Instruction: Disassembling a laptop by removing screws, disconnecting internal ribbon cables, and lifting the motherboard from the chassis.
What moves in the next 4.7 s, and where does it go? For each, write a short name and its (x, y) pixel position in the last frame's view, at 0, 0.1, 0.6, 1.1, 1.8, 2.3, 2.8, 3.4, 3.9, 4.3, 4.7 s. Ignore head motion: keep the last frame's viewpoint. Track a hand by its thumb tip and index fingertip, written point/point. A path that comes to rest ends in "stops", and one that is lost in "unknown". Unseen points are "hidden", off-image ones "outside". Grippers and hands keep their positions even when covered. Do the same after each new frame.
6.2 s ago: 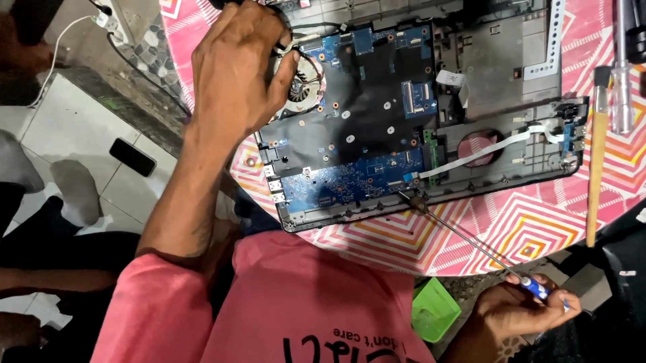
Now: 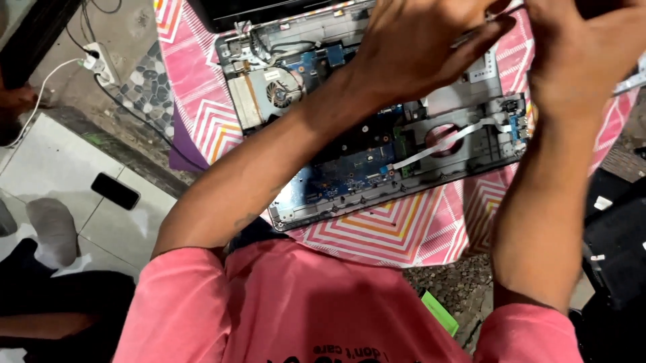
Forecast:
long screwdriver with blue and white handle: (507, 10) (514, 7) (487, 19) (483, 20) (489, 21) (453, 40) (317, 84) (202, 106) (211, 105) (206, 100) (210, 112)
left hand: (501, 21)/(485, 9) (502, 27)/(477, 18) (474, 33)/(468, 17) (486, 45)/(456, 11) (491, 46)/(451, 24) (447, 24)/(442, 28) (286, 75)/(296, 73) (282, 149)/(277, 155) (282, 151)/(275, 156) (281, 152)/(275, 156) (276, 149)/(268, 149)

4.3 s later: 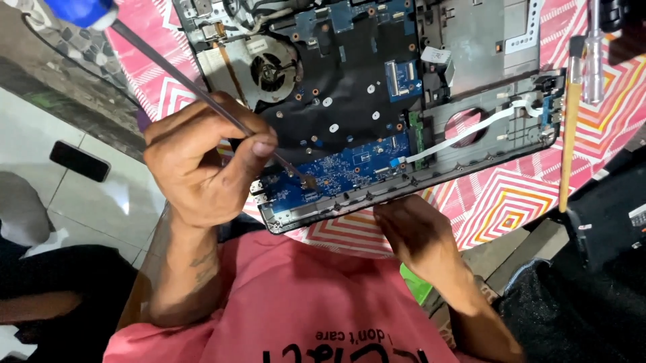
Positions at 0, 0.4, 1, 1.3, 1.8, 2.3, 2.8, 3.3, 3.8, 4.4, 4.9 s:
long screwdriver with blue and white handle: (168, 68) (175, 83) (191, 86) (204, 71) (193, 74) (322, 88) (524, 196) (521, 264) (486, 274) (475, 258) (486, 243)
left hand: (275, 134)/(268, 141) (267, 129)/(257, 130) (282, 142)/(269, 149) (290, 142)/(281, 145) (289, 140)/(280, 143) (347, 162)/(346, 154) (353, 179)/(346, 127) (206, 92)/(195, 81) (215, 83)/(201, 76) (220, 91)/(206, 82) (212, 95)/(207, 85)
right hand: (379, 219)/(379, 212) (499, 212)/(489, 196) (599, 129)/(603, 113) (612, 131)/(603, 113) (635, 127)/(623, 120) (515, 188)/(512, 168) (435, 210)/(441, 206) (459, 232)/(465, 229) (452, 246)/(453, 239) (451, 235)/(448, 228) (479, 220)/(473, 214)

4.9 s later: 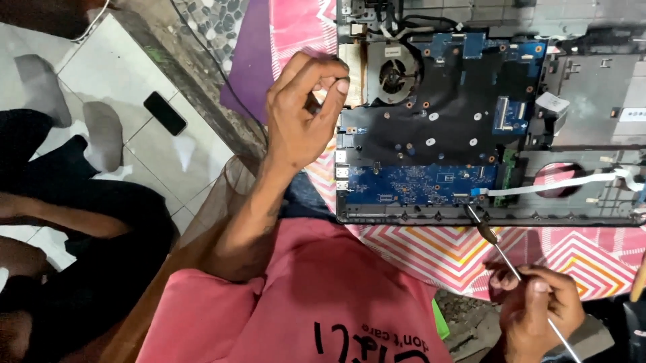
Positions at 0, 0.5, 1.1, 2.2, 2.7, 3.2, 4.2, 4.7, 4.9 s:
long screwdriver with blue and white handle: (541, 308) (530, 293) (496, 271) (485, 270) (506, 237) (546, 173) (418, 261) (373, 301) (384, 233)
left hand: (345, 85)/(346, 75) (349, 174)/(347, 149) (350, 160)/(349, 155) (377, 135)/(363, 133) (429, 210)/(434, 201) (378, 193)/(383, 185) (352, 209)/(366, 195) (353, 217)/(348, 199) (360, 208)/(346, 194)
right hand: (540, 282)/(533, 275) (515, 268)/(518, 267) (480, 234)/(489, 226) (467, 235)/(473, 226) (480, 214)/(494, 187) outside (462, 246)/(626, 243) unknown

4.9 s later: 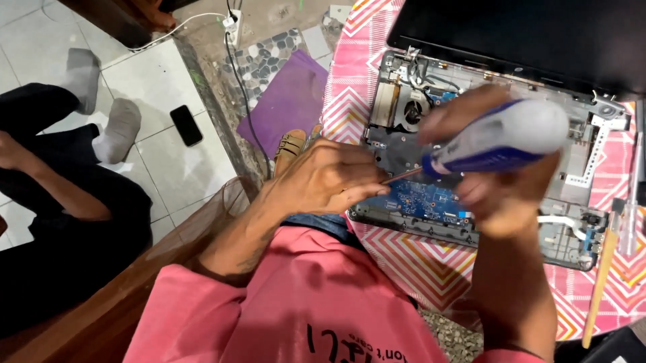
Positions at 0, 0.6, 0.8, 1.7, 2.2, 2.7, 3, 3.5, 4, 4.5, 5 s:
long screwdriver with blue and white handle: (432, 164) (435, 197) (450, 208) (441, 202) (496, 180) (583, 192) outside outside outside (557, 330) (558, 285)
left hand: (387, 190)/(376, 181) (387, 199)/(363, 186) (375, 201)/(360, 191) (374, 212)/(362, 192) (376, 194)/(373, 185) (382, 199)/(383, 192) (421, 203)/(400, 187) (582, 261)/(590, 253) (594, 307)/(594, 295) (406, 229)/(404, 216) (361, 198)/(364, 148)
right hand: (458, 191)/(458, 117) (373, 199)/(383, 194) (373, 204)/(379, 193) (376, 203)/(377, 200) (403, 186)/(396, 193) (504, 191)/(485, 194) (618, 310)/(581, 303) outside outside/(534, 362) (585, 336)/(547, 332) (554, 283)/(523, 285)

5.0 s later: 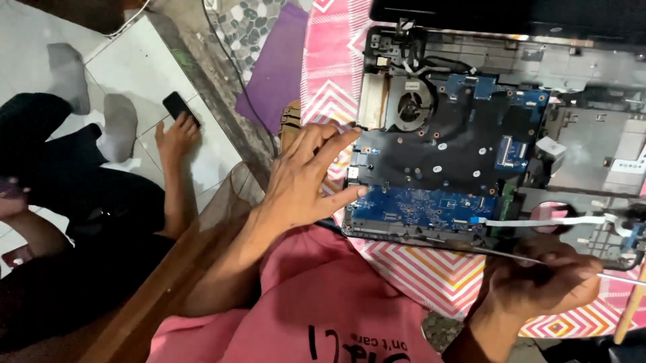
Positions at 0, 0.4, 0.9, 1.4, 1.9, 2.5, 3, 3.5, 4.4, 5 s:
long screwdriver with blue and white handle: (601, 275) (597, 269) (612, 271) (617, 271) (618, 272) (618, 271) (611, 269) (507, 332) (504, 332) (491, 332)
left hand: (360, 188)/(355, 131) (368, 175)/(363, 129) (389, 138)/(392, 72) (399, 136)/(376, 96) (402, 135)/(380, 122) (359, 118)/(378, 105) (382, 86)/(377, 68) (387, 77)/(382, 71) (370, 71)/(377, 65) (411, 198)/(403, 167)
right hand: (595, 276)/(556, 271) (592, 269)/(555, 266) (592, 267)/(554, 264) (590, 267)/(554, 264) (594, 269)/(555, 265) (593, 268)/(554, 264) (590, 267)/(556, 262) (482, 313)/(475, 300) (468, 303)/(462, 287) (465, 304)/(459, 295)

